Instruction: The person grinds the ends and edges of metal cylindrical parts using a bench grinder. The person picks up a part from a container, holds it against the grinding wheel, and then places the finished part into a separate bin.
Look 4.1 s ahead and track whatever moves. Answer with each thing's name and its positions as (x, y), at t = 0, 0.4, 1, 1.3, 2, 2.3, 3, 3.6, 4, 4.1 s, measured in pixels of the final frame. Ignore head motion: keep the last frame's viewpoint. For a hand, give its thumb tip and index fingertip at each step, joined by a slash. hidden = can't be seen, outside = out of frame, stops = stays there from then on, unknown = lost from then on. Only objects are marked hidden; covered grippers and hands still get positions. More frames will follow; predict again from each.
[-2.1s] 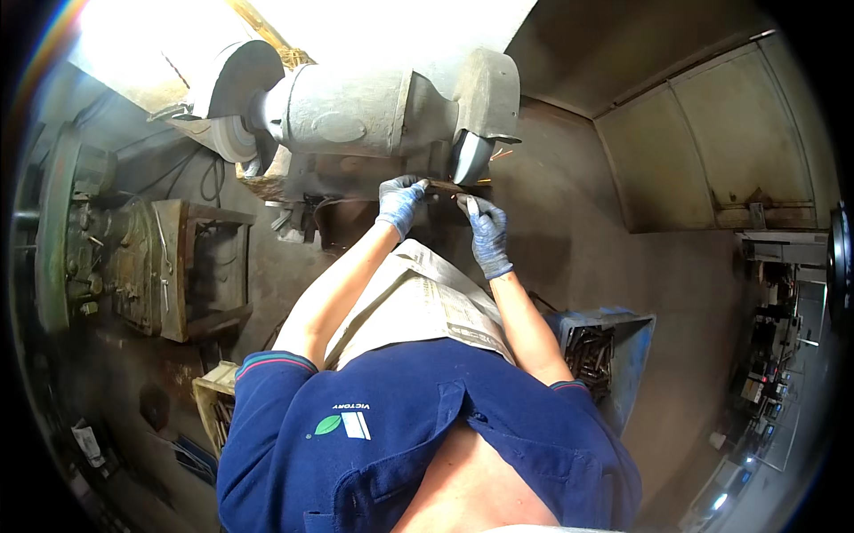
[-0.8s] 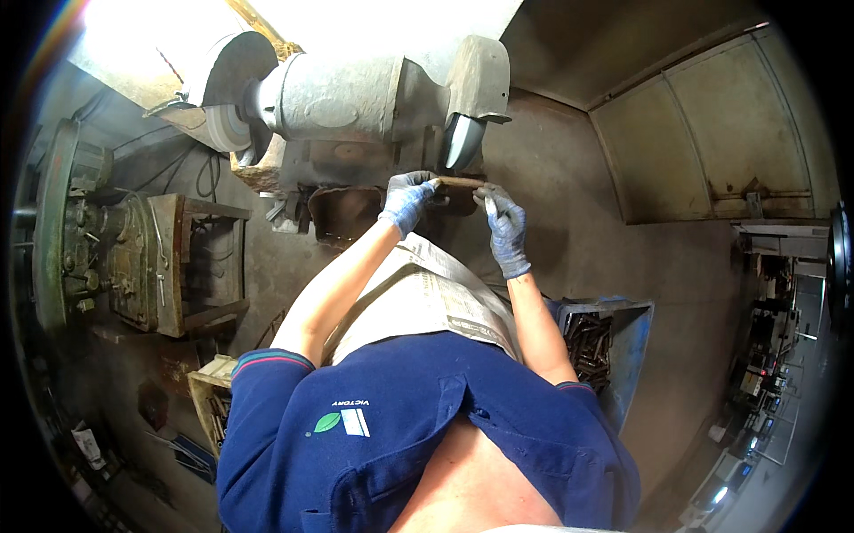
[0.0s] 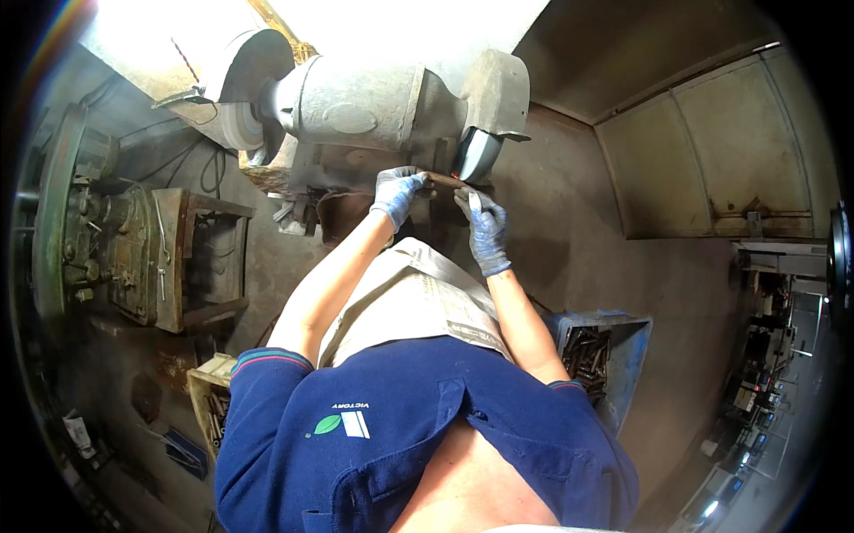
short metal tube with drilled holes: (447, 180) (452, 204) (571, 319) hidden hidden hidden hidden hidden hidden hidden
short metal tube with drilled holes: hidden hidden hidden hidden hidden hidden (203, 337) (410, 237) (447, 229) (453, 227)
left hand: (426, 172)/(429, 174) (420, 202)/(424, 195) (437, 234)/(442, 230) (354, 248)/(359, 250) (222, 405)/(219, 404) (223, 388)/(224, 387) (195, 353)/(193, 343) (382, 229)/(393, 231) (421, 224)/(425, 219) (426, 223)/(431, 217)
right hand: (471, 196)/(463, 189) (458, 249)/(471, 224) (556, 342)/(576, 330) (576, 337)/(580, 330) (439, 251)/(437, 247) (433, 261)/(433, 252) (413, 272)/(407, 264) (424, 268)/(427, 248) (461, 261)/(463, 245) (467, 256)/(469, 241)

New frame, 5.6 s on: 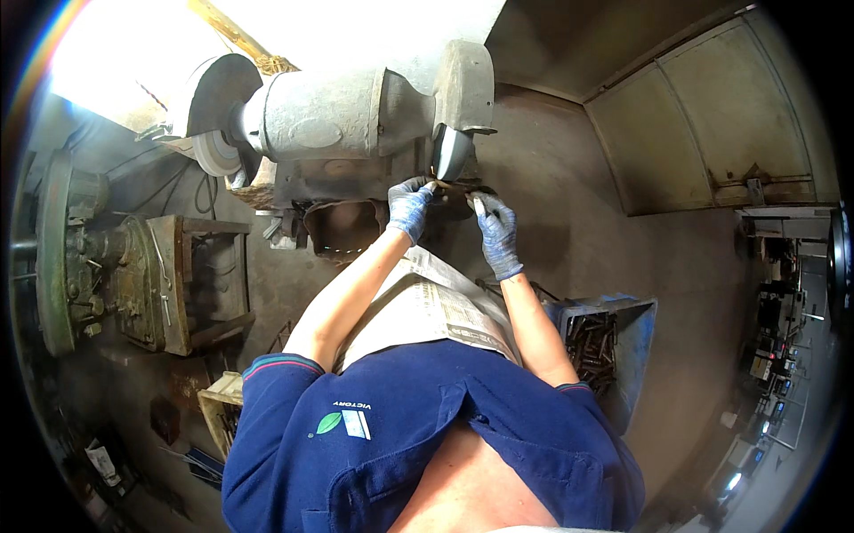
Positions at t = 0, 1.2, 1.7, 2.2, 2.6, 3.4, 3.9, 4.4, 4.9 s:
short metal tube with drilled holes: (456, 187) (439, 208) (454, 186) (422, 181) (428, 215) (456, 186) (430, 182) (446, 185) (422, 184)
left hand: (437, 182)/(440, 182) (406, 207)/(411, 204) (433, 179)/(437, 180) (399, 177)/(402, 178) (402, 196)/(401, 204) (436, 184)/(439, 184) (410, 179)/(413, 179) (425, 179)/(427, 180) (399, 185)/(402, 183)
right hand: (475, 203)/(471, 195) (455, 252)/(460, 223) (479, 201)/(473, 194) (443, 200)/(439, 189) (437, 263)/(443, 230) (476, 206)/(476, 195) (448, 200)/(447, 193) (462, 201)/(457, 201) (437, 209)/(439, 195)

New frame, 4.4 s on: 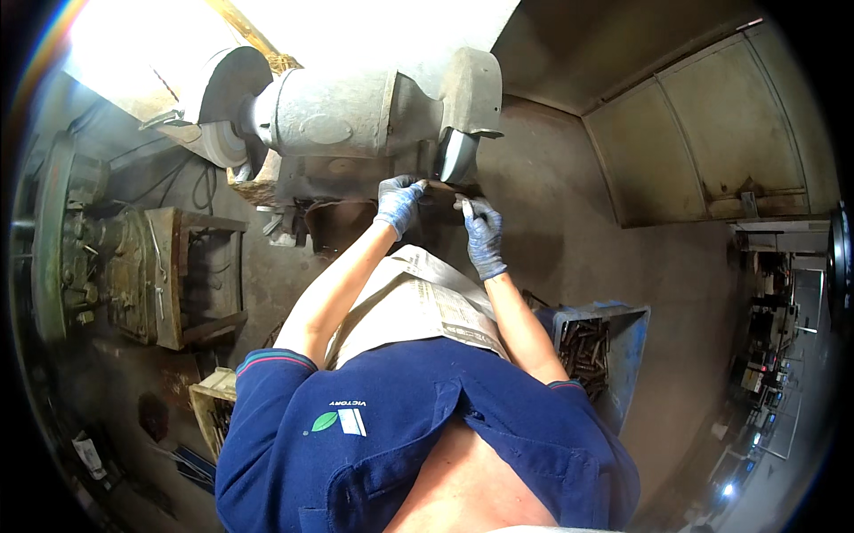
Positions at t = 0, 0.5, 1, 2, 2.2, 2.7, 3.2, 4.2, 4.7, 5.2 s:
short metal tube with drilled holes: (447, 188) (424, 186) (482, 245) hidden hidden hidden hidden hidden hidden hidden
short metal tube with drilled holes: hidden hidden hidden hidden hidden hidden (236, 338) (378, 276) (423, 239) (449, 205)
left hand: (427, 182)/(429, 183) (401, 186)/(404, 184) (446, 235)/(450, 225) (231, 384)/(233, 379) (240, 410)/(237, 409) (232, 413)/(232, 412) (218, 346)/(227, 339) (398, 251)/(409, 241) (396, 241)/(401, 235) (427, 201)/(430, 200)
right hand: (462, 204)/(458, 205) (438, 211)/(441, 198) (474, 294)/(498, 267) (440, 272)/(438, 270) (434, 262)/(434, 261) (427, 276)/(428, 273) (366, 305)/(354, 290) (407, 289)/(398, 279) (454, 262)/(445, 251) (466, 229)/(467, 217)

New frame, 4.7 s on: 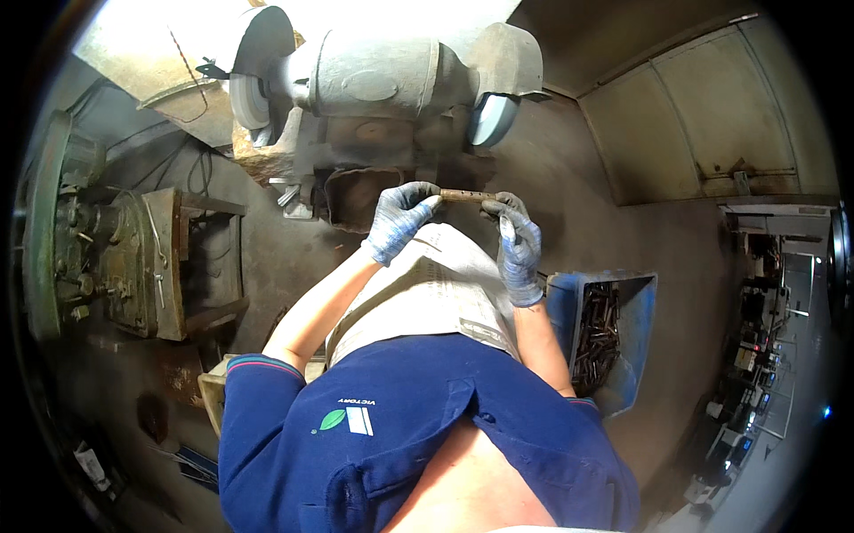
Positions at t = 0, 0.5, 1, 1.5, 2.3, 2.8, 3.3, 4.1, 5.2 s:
short metal tube with drilled holes: (466, 196) (482, 167) (491, 156) (462, 151) (465, 152) (465, 163) (475, 161) (457, 150) (477, 163)
left hand: (437, 199)/(441, 193) (460, 164)/(463, 163) (472, 154)/(475, 154) (438, 149)/(442, 148) (445, 147)/(448, 148) (435, 167)/(437, 160) (449, 164)/(451, 161) (436, 144)/(440, 145) (452, 160)/(453, 158)
right hand: (497, 218)/(490, 207) (499, 191)/(499, 179) (510, 174)/(508, 167) (480, 167)/(479, 165) (489, 165)/(481, 166) (489, 190)/(486, 172) (500, 187)/(497, 173) (482, 164)/(474, 157) (498, 195)/(495, 178)

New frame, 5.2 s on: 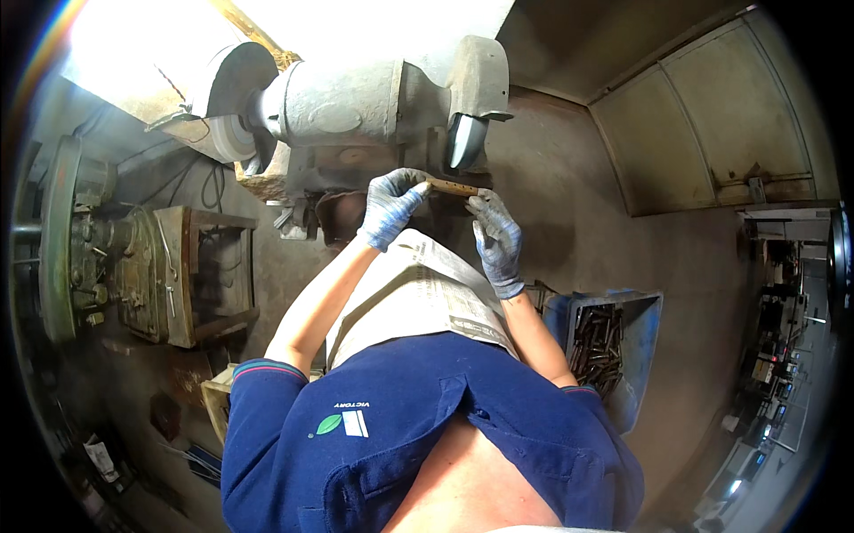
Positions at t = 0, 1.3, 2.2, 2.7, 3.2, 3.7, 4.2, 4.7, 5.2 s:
short metal tube with drilled holes: (452, 188) (453, 174) (474, 220) (556, 294) hidden hidden hidden hidden hidden
left hand: (427, 185)/(428, 183) (437, 171)/(441, 173) (444, 216)/(447, 204) (461, 252)/(462, 245) (402, 240)/(402, 238) (287, 305)/(287, 303) (250, 414)/(247, 412) (249, 393)/(249, 391) (220, 392)/(220, 387)
right hand: (474, 220)/(470, 203) (473, 190)/(472, 188) (468, 274)/(490, 240) (534, 326)/(562, 311) (486, 292)/(498, 276) (425, 267)/(420, 266) (382, 266)/(384, 267) (397, 272)/(399, 270) (380, 277)/(377, 275)

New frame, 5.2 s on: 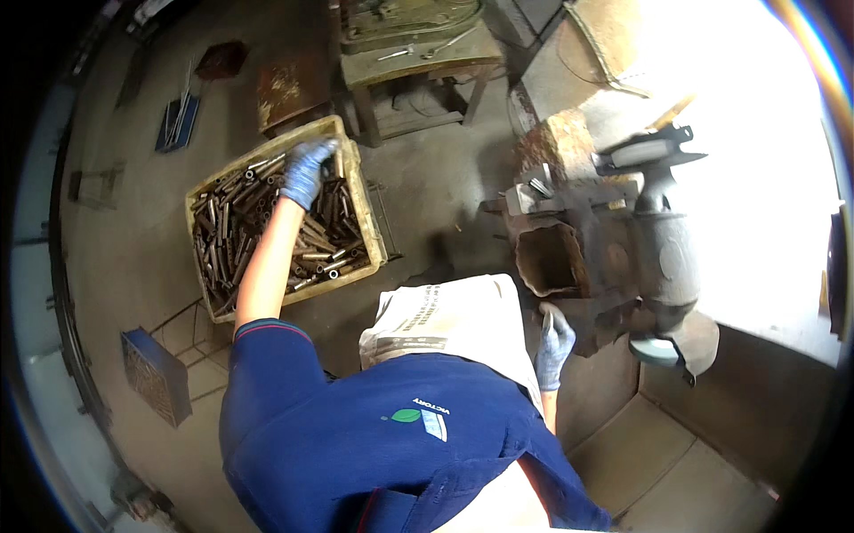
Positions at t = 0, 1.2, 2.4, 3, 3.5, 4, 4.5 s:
short metal tube with drilled holes: (336, 160) (613, 358) (615, 345) (619, 348) (620, 327) (617, 328) (617, 337)
left hand: (340, 148)/(342, 144) (602, 335)/(602, 331) (612, 328)/(614, 328) (617, 333)/(618, 334) (616, 311)/(617, 313) stops
right hand: (545, 314)/(542, 308) (600, 386)/(607, 377) (600, 364)/(611, 361) (611, 367)/(617, 364) (611, 346)/(615, 343) (609, 346)/(612, 343) (601, 360)/(613, 354)

